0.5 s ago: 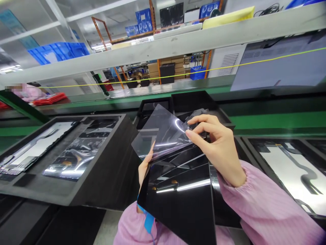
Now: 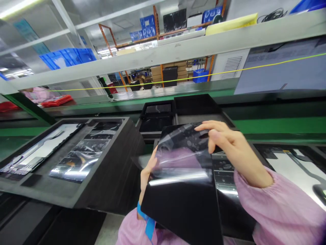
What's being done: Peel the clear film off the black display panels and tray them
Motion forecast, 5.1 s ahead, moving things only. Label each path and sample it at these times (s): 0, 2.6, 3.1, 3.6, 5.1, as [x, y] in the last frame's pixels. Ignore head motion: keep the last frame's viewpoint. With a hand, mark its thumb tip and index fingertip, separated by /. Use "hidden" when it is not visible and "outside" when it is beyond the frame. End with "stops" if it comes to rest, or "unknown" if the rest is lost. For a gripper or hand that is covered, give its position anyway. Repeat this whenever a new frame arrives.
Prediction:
black display panel with clear film: [181, 184] [87, 148] stops
left hand: [156, 157]/[158, 147] [80, 213]/[37, 232] [122, 198]/[91, 220] [118, 204]/[93, 216] [118, 206]/[93, 206]

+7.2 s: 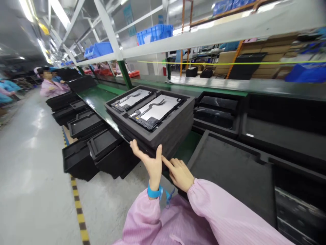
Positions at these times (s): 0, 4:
black display panel with clear film: [301, 214] [290, 199]
left hand: [157, 145]/[133, 139] [261, 193]/[244, 152]
right hand: [173, 170]/[160, 156] outside

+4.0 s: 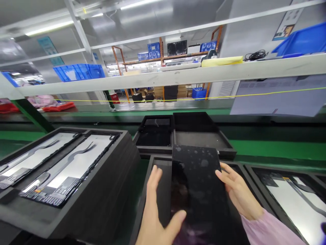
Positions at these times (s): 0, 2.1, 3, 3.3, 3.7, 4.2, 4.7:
black display panel with clear film: [203, 201] [205, 199] [192, 204] [189, 205] [184, 218] [190, 222] [220, 236]
left hand: [179, 222]/[166, 178] outside/[175, 176] unknown

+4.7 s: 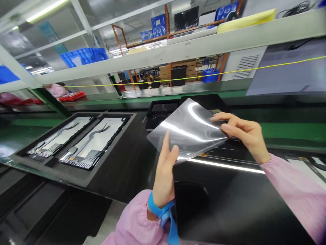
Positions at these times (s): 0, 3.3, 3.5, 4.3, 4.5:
black display panel with clear film: [227, 187] outside outside hidden hidden
black foam tray: [260, 204] [260, 204] [260, 204] [108, 138] [97, 133]

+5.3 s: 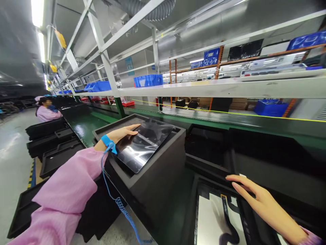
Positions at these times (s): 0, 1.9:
black display panel with clear film: [220, 219] [228, 244]
left hand: [141, 133]/[143, 127] [212, 223]/[206, 191]

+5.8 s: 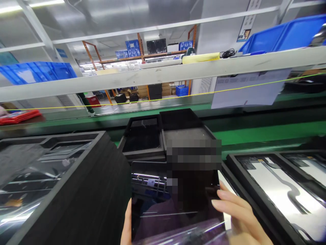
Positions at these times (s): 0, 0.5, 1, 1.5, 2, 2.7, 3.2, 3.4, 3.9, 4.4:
black display panel with clear film: hidden [178, 214] [176, 217] [169, 232] [165, 228] [171, 229] [190, 221] [189, 218] [191, 220] [152, 232]

